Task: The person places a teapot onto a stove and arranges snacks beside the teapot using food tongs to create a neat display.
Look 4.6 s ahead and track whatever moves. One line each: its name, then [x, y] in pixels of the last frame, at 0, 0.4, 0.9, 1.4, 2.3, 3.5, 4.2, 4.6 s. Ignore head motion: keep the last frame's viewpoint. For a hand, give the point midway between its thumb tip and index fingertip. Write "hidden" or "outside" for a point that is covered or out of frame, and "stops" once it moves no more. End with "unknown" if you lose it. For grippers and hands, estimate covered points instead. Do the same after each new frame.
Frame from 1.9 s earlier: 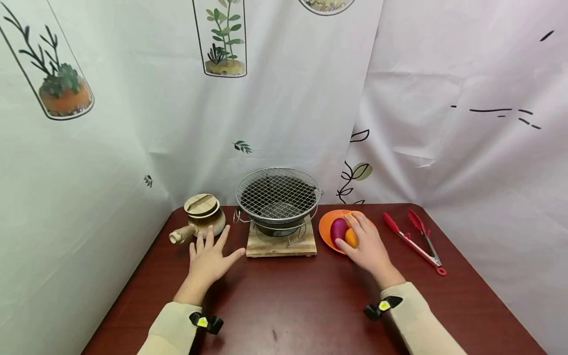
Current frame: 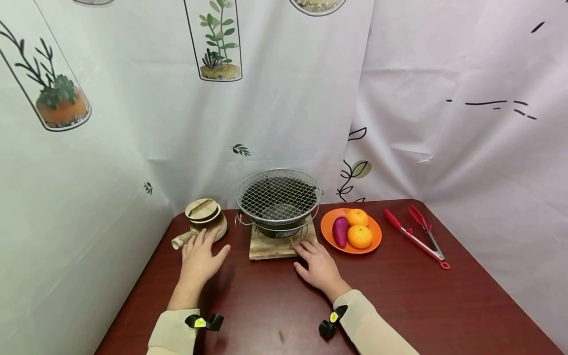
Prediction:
ceramic teapot with wooden lid and handle: [206, 219] [206, 219] [206, 219] [206, 220] [206, 221] [202, 216] [198, 203] [193, 195]
left hand: [217, 239] [202, 236] [184, 234] [187, 234] [185, 236] [182, 231] [176, 217] [170, 209]

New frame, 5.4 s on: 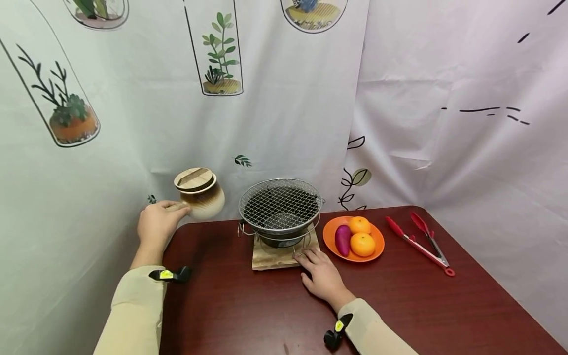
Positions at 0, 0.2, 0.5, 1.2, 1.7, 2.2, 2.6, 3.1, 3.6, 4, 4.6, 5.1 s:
ceramic teapot with wooden lid and handle: [200, 193] [204, 190] [210, 185] [229, 175] [240, 171] [250, 173] [261, 174] [265, 176] [268, 179] stops
left hand: [177, 206] [181, 203] [188, 198] [207, 187] [219, 183] [229, 183] [239, 182] [244, 183] stops

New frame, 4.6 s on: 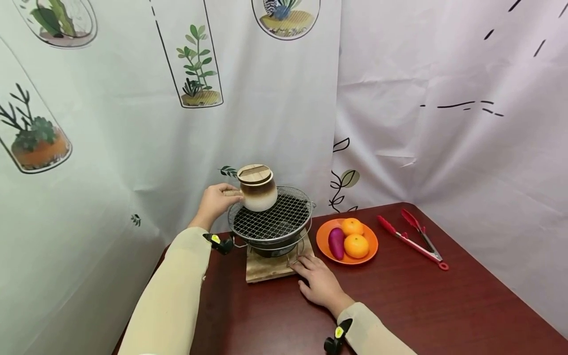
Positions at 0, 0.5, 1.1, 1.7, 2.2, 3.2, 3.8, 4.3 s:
left hand: [234, 196] [234, 194] [233, 191] [217, 186] [205, 195] [216, 242] [240, 261] [257, 271]

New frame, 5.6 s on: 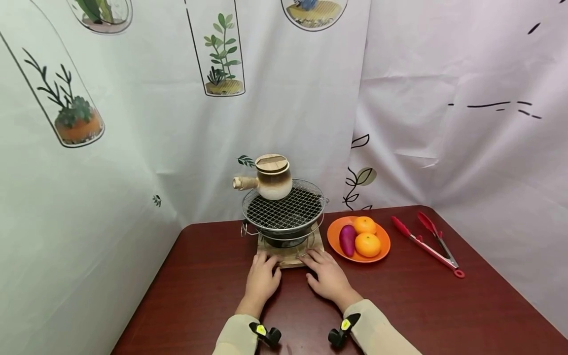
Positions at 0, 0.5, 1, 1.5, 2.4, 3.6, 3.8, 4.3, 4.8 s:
right hand: [300, 269] [305, 267] [323, 268] [333, 263] [380, 252] [432, 240] [434, 239] [432, 244] [433, 251]

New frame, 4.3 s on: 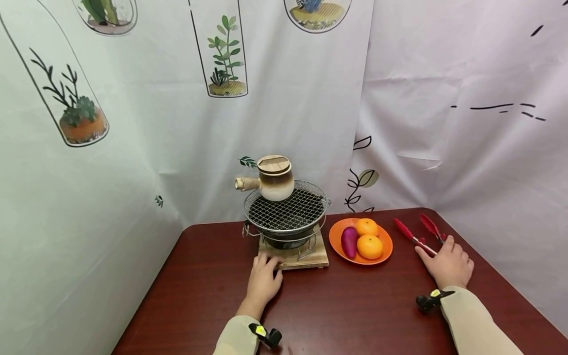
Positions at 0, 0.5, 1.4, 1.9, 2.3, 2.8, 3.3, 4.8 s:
red and steel food tongs: [430, 244] [428, 243] [430, 244] [428, 243] [424, 239] [420, 238] [413, 243] [406, 260]
right hand: [435, 246] [436, 253] [435, 257] [435, 255] [436, 252] [433, 251] [425, 254] [415, 268]

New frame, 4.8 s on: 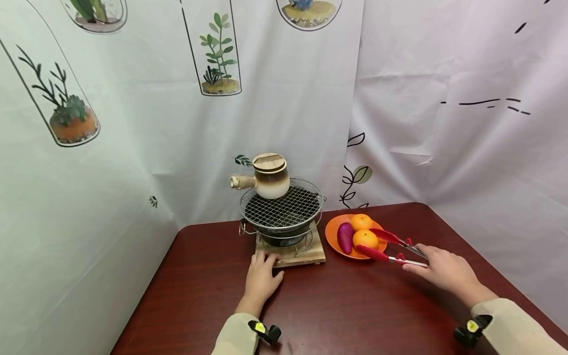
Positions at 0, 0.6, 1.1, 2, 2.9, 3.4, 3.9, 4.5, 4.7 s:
red and steel food tongs: [402, 252] [399, 252] [399, 250] [399, 238] [395, 227] [397, 215] [394, 206] [387, 200] [383, 198]
orange mandarin: [365, 241] [365, 241] [364, 239] [363, 228] [358, 216] [360, 205] [357, 197] [351, 191] [347, 190]
right hand: [410, 261] [408, 261] [407, 258] [406, 246] [401, 232] [404, 220] [401, 210] [393, 205] [390, 202]

